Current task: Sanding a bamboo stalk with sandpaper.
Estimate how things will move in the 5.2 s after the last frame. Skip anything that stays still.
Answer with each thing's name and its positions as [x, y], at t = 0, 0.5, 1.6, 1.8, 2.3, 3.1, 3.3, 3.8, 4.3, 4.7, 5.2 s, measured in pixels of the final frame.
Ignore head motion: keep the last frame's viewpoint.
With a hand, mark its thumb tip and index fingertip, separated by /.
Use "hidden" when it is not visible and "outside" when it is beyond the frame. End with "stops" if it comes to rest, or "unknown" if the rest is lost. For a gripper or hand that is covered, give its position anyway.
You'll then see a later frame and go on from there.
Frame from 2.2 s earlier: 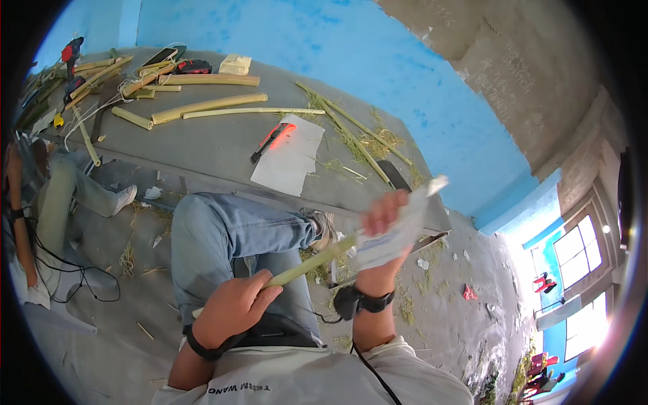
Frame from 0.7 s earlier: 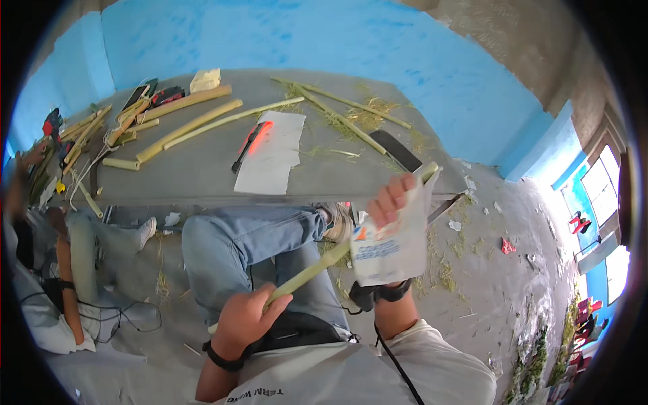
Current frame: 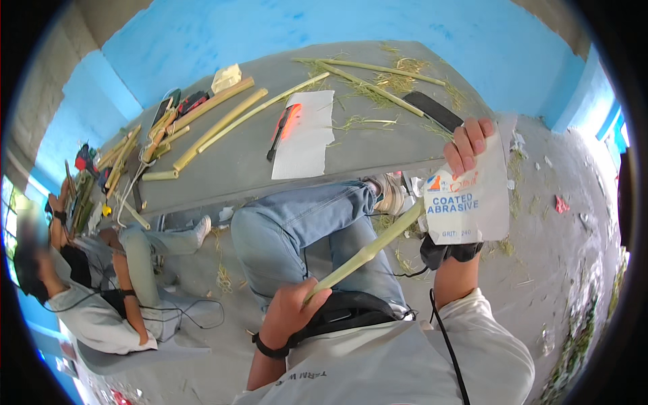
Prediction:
green bamboo stalk: [370, 251] [361, 252] [374, 253] [359, 255] [365, 260] [388, 247] [383, 260] [373, 254] [387, 249] [361, 242] [371, 214]
sandpaper sheet printed "Coated Abrasive": [467, 190] [439, 222] [463, 212] [425, 229] [439, 229] [492, 197] [475, 206] [454, 196] [476, 210] [431, 221] [460, 176]
left hand: [332, 289]/[315, 293] [318, 286]/[307, 290] [311, 292]/[300, 305] [312, 292]/[304, 303] [310, 297]/[301, 306] [304, 302]/[295, 309] [309, 302]/[301, 308] [308, 300]/[300, 306] [312, 295]/[303, 303] [340, 263]/[326, 264] [375, 230]/[371, 211]
right hand: [497, 132]/[483, 138] [468, 155]/[463, 184] [475, 149]/[468, 183] [450, 158]/[448, 198] [466, 158]/[465, 197] [511, 150]/[511, 169] [496, 148]/[495, 173] [487, 164]/[470, 173] [491, 153]/[488, 188] [443, 168]/[436, 206] [459, 109]/[453, 165]

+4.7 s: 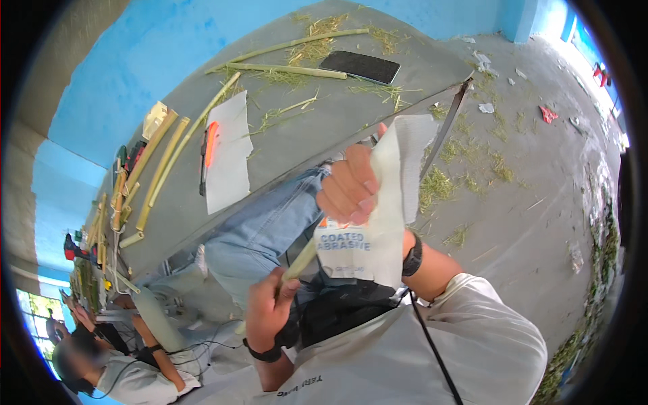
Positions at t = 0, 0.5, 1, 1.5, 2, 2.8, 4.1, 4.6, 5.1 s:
green bamboo stalk: [306, 256] [274, 249] [173, 280] [211, 227] [293, 208] [287, 219] [292, 214] [290, 213] [299, 216]
sandpaper sheet printed "Coated Abrasive": [377, 213] [356, 179] [243, 198] [296, 199] [342, 204] [386, 196] [378, 199] [370, 205] [377, 203]
left hand: [300, 277]/[292, 278] [300, 253]/[294, 229] [234, 224]/[228, 208] [279, 241]/[275, 220] [302, 224]/[292, 211] [291, 234]/[271, 238] [281, 222]/[277, 231] [286, 231]/[269, 222] [287, 234]/[277, 228]
right hand: [376, 138]/[375, 193] [323, 72]/[342, 165] [295, 95]/[245, 136] [318, 124]/[309, 168] [362, 120]/[358, 165] [401, 112]/[396, 163] [390, 117]/[390, 167] [388, 120]/[389, 166] [395, 115]/[394, 166]

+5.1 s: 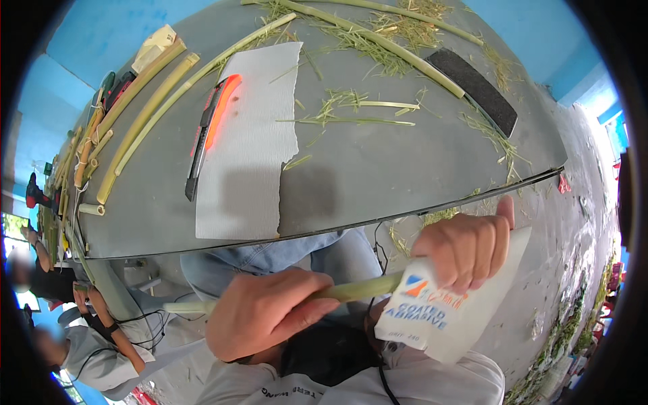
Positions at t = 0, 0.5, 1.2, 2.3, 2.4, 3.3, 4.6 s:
green bamboo stalk: [349, 292] [336, 279] [340, 298] [341, 276] [356, 282] [350, 281] [375, 264]
sandpaper sheet printed "Coated Abrasive": [451, 299] [447, 290] [462, 301] [470, 298] [456, 301] [457, 288] [454, 279]
left hand: [320, 304]/[306, 290] [324, 293]/[315, 277] [331, 313]/[322, 293] [328, 287]/[319, 270] [327, 292]/[322, 276] [325, 290]/[310, 282] [310, 293]/[311, 273]
right hand: [513, 194]/[493, 268] [497, 191]/[486, 258] [516, 210]/[497, 279] [518, 208]/[502, 273] [520, 205]/[498, 275] [506, 197]/[491, 259] [484, 185]/[482, 251]

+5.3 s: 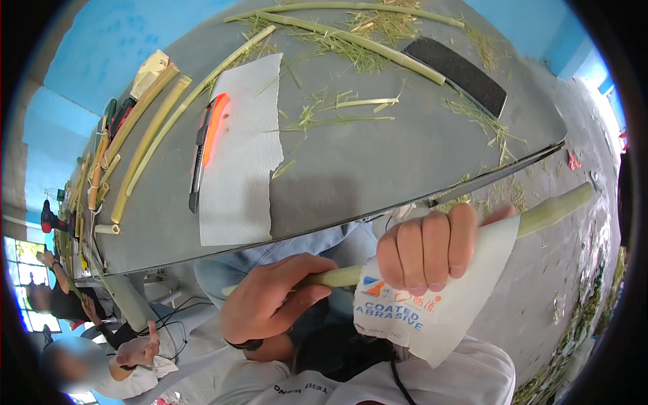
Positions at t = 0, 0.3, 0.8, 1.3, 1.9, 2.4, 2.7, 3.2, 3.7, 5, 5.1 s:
green bamboo stalk: [352, 275] [316, 271] [335, 271] [329, 260] [325, 262] [328, 265] [356, 293] [307, 351] [345, 392] [467, 342] [455, 342]
sandpaper sheet printed "Coated Abrasive": [433, 294] [381, 304] [514, 246] [500, 247] [528, 242] [496, 267] [524, 284] [467, 363] [518, 390] [553, 342] [552, 341]
thin pale green bamboo stalk: [186, 101] [186, 101] [186, 101] [186, 101] [186, 101] [186, 101] [186, 101] [186, 101] [186, 101] [170, 146] [129, 179]
left hand: [329, 291]/[332, 268] [322, 284]/[329, 260] [315, 291]/[318, 273] [316, 276]/[318, 259] [298, 277]/[303, 253] [325, 276]/[312, 269] [338, 308]/[324, 302] [298, 348]/[291, 337] [327, 389]/[320, 368] [139, 212]/[137, 216] [127, 246]/[129, 247]
right hand: [492, 203]/[464, 267] [469, 226]/[422, 231] [539, 198]/[536, 189] [534, 199]/[522, 184] [545, 198]/[544, 203] [543, 215]/[531, 211] [585, 232]/[570, 230] [553, 320]/[532, 327] unknown

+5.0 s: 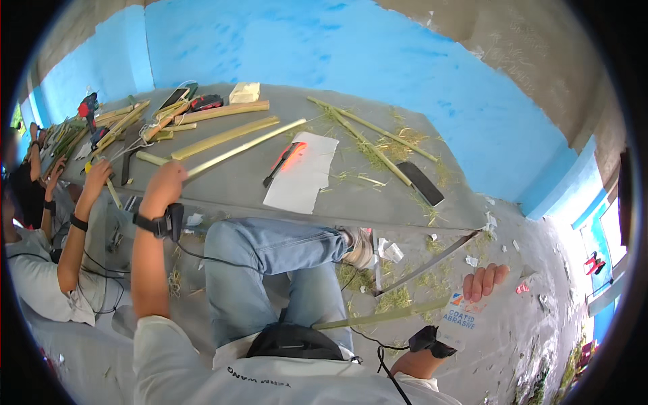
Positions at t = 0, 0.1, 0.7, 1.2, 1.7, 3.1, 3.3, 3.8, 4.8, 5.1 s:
green bamboo stalk: [405, 312] [397, 312] [395, 313] [389, 313] [393, 309] [382, 252] [392, 255] [382, 253] [355, 285] [326, 284]
sandpaper sheet printed "Coated Abrasive": [471, 312] [469, 310] [469, 309] [469, 306] [473, 309] [452, 246] [442, 261] [450, 281] [469, 303] [438, 288]
thin pale green bamboo stalk: [243, 148] [203, 144] [130, 169] [139, 159] stops
left hand: [189, 170]/[183, 172] [160, 184]/[158, 187] [158, 185]/[150, 180] [171, 190]/[175, 181] [207, 145]/[230, 135] [254, 194]/[273, 190] [258, 203]/[270, 198] [271, 218]/[283, 212] [319, 300]/[293, 293] [300, 300]/[274, 299]
right hand: [507, 289]/[497, 281] [506, 286]/[495, 280] [506, 283]/[494, 278] [505, 277]/[493, 274] [510, 266]/[493, 275] [511, 219]/[497, 200] [522, 226]/[501, 203] [494, 224]/[487, 192] [508, 240]/[496, 273] [468, 228]/[460, 260]

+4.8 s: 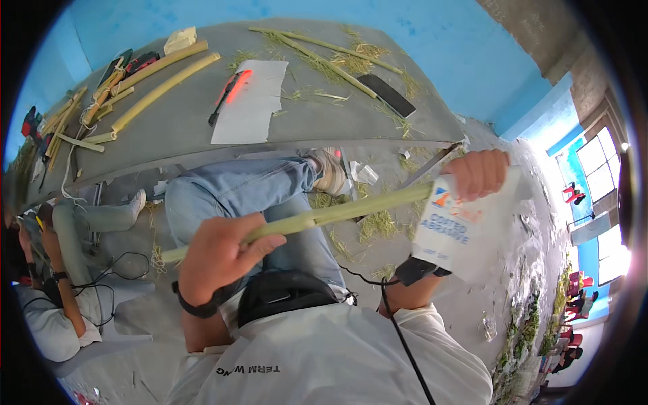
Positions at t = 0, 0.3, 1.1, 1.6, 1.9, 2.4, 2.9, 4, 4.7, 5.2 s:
green bamboo stalk: [329, 215] [296, 219] [271, 222] [259, 216] [278, 207] [269, 217] [288, 216] [281, 227] [283, 228] [288, 223]
sandpaper sheet printed "Coated Abrasive": [466, 223] [427, 207] [394, 191] [328, 160] [367, 154] [328, 168] [380, 168] [356, 217] [375, 208] [392, 194]
left hand: [293, 240]/[262, 238] [272, 245]/[245, 249] [264, 239]/[241, 248] [247, 237]/[229, 252] [247, 241]/[231, 252] [255, 239]/[242, 248] [260, 241]/[243, 256] [261, 249]/[243, 260] [258, 254]/[237, 264] [264, 248]/[248, 257]
right hand: [500, 150]/[492, 188] [452, 136]/[449, 173] [429, 134]/[417, 153] [365, 147]/[339, 136] [395, 130]/[368, 124] [380, 146]/[346, 136] [418, 128]/[393, 123] [382, 159]/[365, 184] [399, 137]/[388, 173] [427, 137]/[412, 164]

